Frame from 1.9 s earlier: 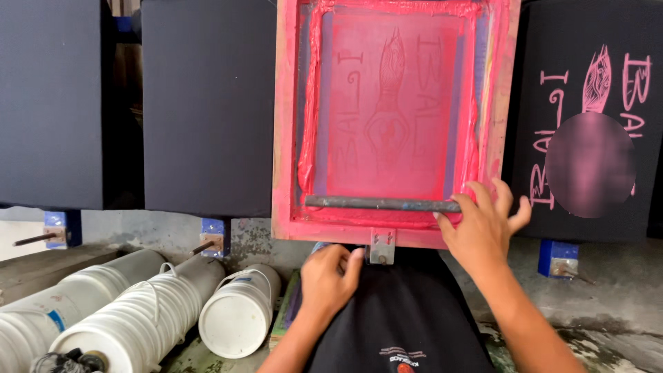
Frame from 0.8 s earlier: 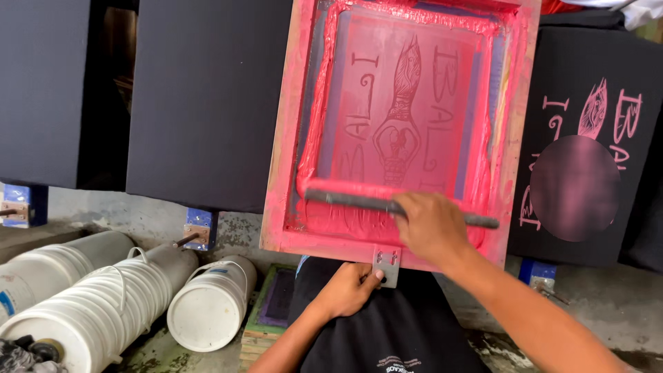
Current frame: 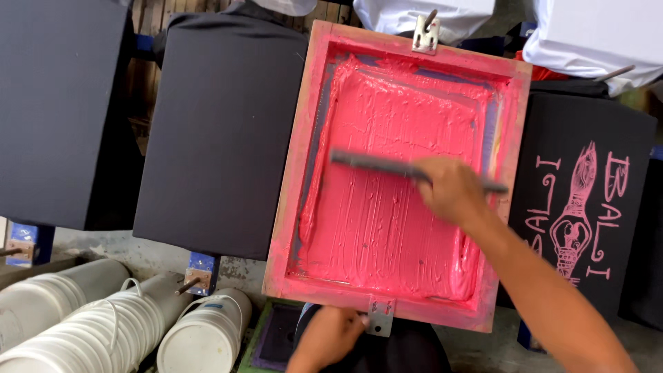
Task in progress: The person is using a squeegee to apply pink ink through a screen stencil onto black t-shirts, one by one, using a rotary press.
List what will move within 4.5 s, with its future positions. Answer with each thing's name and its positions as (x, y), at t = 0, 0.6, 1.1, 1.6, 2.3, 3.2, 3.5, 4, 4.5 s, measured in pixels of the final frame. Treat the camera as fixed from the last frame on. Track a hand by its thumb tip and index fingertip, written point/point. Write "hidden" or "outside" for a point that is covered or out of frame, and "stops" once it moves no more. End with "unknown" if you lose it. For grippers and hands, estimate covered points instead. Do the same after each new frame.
wooden printing screen with pink ink: (400, 174) (401, 173) (312, 171) (284, 132) (251, 146) stops
dark gray squeegee: (417, 173) (393, 265) (302, 261) (285, 224) (252, 259) (288, 175) (262, 281) (286, 174) (281, 159)
left hand: (365, 315)/(346, 332) (311, 244)/(279, 210) (205, 235)/(184, 197) (181, 206)/(162, 181) (174, 251)/(137, 215) (225, 173)/(215, 160) (184, 288)/(187, 265) (210, 171)/(210, 155) (217, 150)/(208, 142)
right hand: (422, 178)/(410, 164) (500, 244)/(502, 247) (420, 264)/(411, 274) (397, 230)/(388, 242) (308, 290)/(328, 261) (330, 186)/(360, 176) (326, 291)/(339, 289) (337, 193)/(360, 183) (324, 170)/(356, 157)

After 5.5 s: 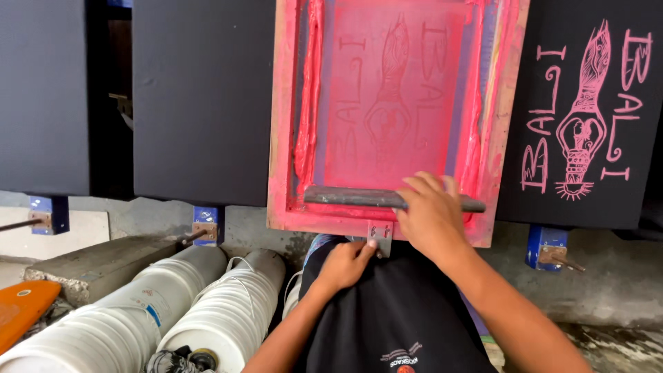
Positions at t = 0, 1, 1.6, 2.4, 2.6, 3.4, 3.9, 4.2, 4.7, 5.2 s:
wooden printing screen with pink ink: (394, 98) (400, 107) (403, 116) (399, 113) (356, 121) (361, 102) (371, 103) stops
dark gray squeegee: (394, 199) (407, 138) (418, 100) (387, 208) (340, 216) (349, 204) (345, 187) (365, 97) (383, 2) (367, 179)
left hand: (372, 243)/(359, 267) (389, 262)/(383, 288) (377, 259)/(370, 279) (297, 187)/(261, 149) (243, 197)/(214, 160) (266, 192)/(239, 163) (282, 190)/(241, 161) (284, 97)/(291, 77) (313, 20)/outside (294, 199)/(302, 174)
right hand: (404, 205)/(408, 190) (398, 146)/(402, 142) (423, 106)/(417, 106) (499, 189)/(485, 211) (459, 198)/(445, 221) (459, 189)/(450, 199) (397, 206)/(418, 173) (404, 111)/(426, 89) (419, 14)/outside (422, 188)/(438, 178)

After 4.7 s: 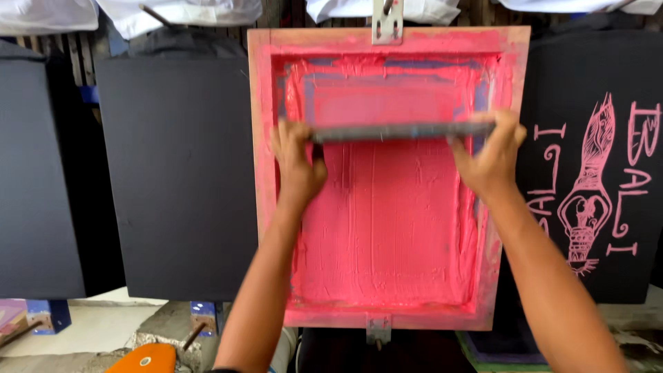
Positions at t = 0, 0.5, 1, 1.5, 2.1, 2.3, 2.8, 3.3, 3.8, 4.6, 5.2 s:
wooden printing screen with pink ink: (384, 184) (384, 184) (384, 184) (384, 184) (384, 184) (384, 184) (381, 218) (382, 214) (378, 205) (386, 211) (301, 244)
dark gray squeegee: (400, 132) (393, 323) (410, 87) (397, 271) (395, 354) (390, 346) outside (385, 351) (367, 161) outside outside
left hand: (317, 147)/(314, 135) (312, 342)/(320, 327) (313, 107)/(319, 83) (323, 267)/(321, 266) (326, 367)/(323, 372) outside outside outside outside outside/(239, 351) outside
right hand: (442, 138)/(483, 121) (455, 325)/(475, 330) (454, 101)/(508, 68) (439, 270)/(468, 263) (444, 352)/(470, 356) (420, 357)/(429, 345) outside (379, 360)/(375, 343) (362, 170)/(359, 162) (506, 345)/(505, 336) outside

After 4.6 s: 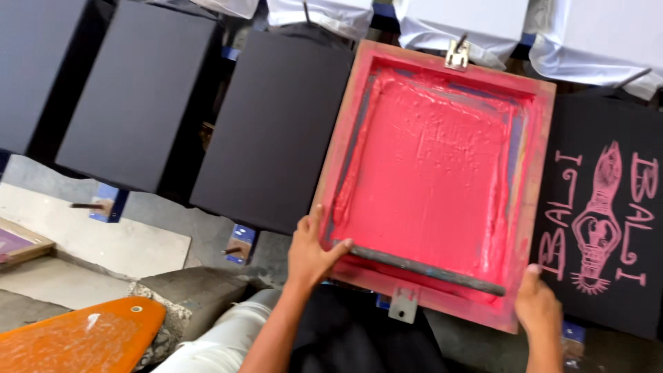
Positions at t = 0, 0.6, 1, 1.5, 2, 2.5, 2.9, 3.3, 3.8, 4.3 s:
wooden printing screen with pink ink: (431, 181) (358, 185) (377, 172) (380, 158) (375, 159) (382, 157) stops
dark gray squeegee: (421, 267) (332, 272) (356, 256) (356, 246) (349, 238) (382, 141) (409, 39) (373, 195) (367, 218) (409, 37)
left hand: (347, 241)/(317, 203) (237, 235)/(223, 205) (262, 227)/(245, 199) (282, 225)/(265, 194) (291, 219)/(271, 188) (314, 130)/(320, 116) (344, 42)/(355, 18) (313, 188)/(317, 174) (302, 205)/(310, 191) (343, 48)/(353, 24)
right hand: (529, 264)/(527, 270) (445, 274)/(438, 304) (468, 269)/(467, 296) (458, 259)/(452, 271) (438, 255)/(446, 254) (415, 156)/(438, 142) (440, 61)/(467, 41) (407, 202)/(433, 198) (409, 229)/(426, 225) (437, 57)/(466, 39)

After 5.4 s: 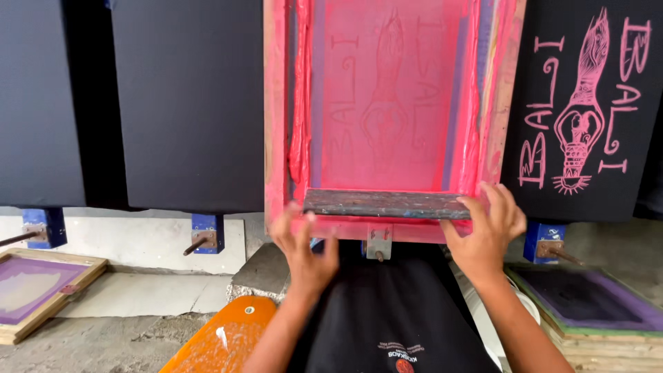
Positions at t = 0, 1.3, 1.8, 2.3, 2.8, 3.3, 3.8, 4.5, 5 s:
wooden printing screen with pink ink: (390, 93) (382, 112) (383, 101) (398, 111) (447, 138) (372, 101) (364, 96) stops
dark gray squeegee: (390, 204) (383, 86) (383, 47) (397, 216) (458, 256) (376, 213) (360, 212) (351, 163) outside
left hand: (327, 231)/(325, 221) (367, 260)/(354, 283) (359, 250)/(340, 270) (293, 206)/(256, 177) (359, 242)/(313, 194) (257, 213)/(230, 182) (270, 211)/(241, 178) (278, 162)/(274, 142) outside
right hand: (437, 215)/(459, 203) (376, 97)/(375, 91) (387, 56)/(376, 41) (431, 216)/(430, 191) (576, 230)/(560, 242) (507, 193)/(500, 216) (475, 193)/(471, 196) (404, 171)/(420, 149) outside

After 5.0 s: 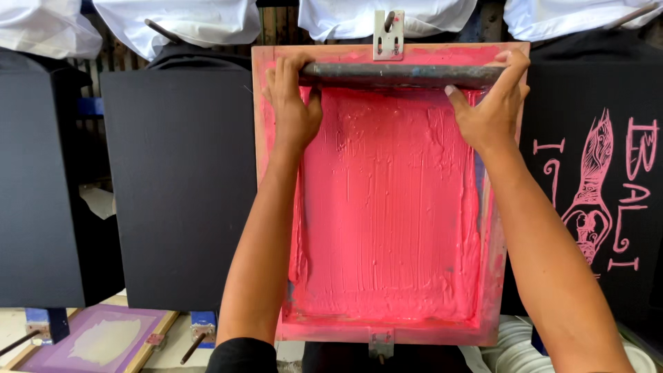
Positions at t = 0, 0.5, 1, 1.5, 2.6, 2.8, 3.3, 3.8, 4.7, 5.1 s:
wooden printing screen with pink ink: (386, 197) (386, 197) (386, 197) (386, 197) (386, 197) (386, 197) (387, 239) (381, 250) (372, 278) (372, 278)
dark gray squeegee: (404, 75) (398, 316) (397, 342) (403, 88) (393, 366) (387, 365) outside (393, 357) (387, 372) outside
left hand: (322, 90)/(317, 68) (326, 312)/(325, 316) (321, 335)/(324, 338) (311, 111)/(317, 85) outside outside outside outside outside outside/(237, 363)
right hand: (446, 92)/(505, 61) (438, 320)/(475, 312) (447, 339)/(476, 342) (449, 98)/(504, 72) (451, 372)/outside outside/(442, 368) outside (390, 368)/(380, 347) (385, 372)/(377, 363) (503, 347)/(506, 351)

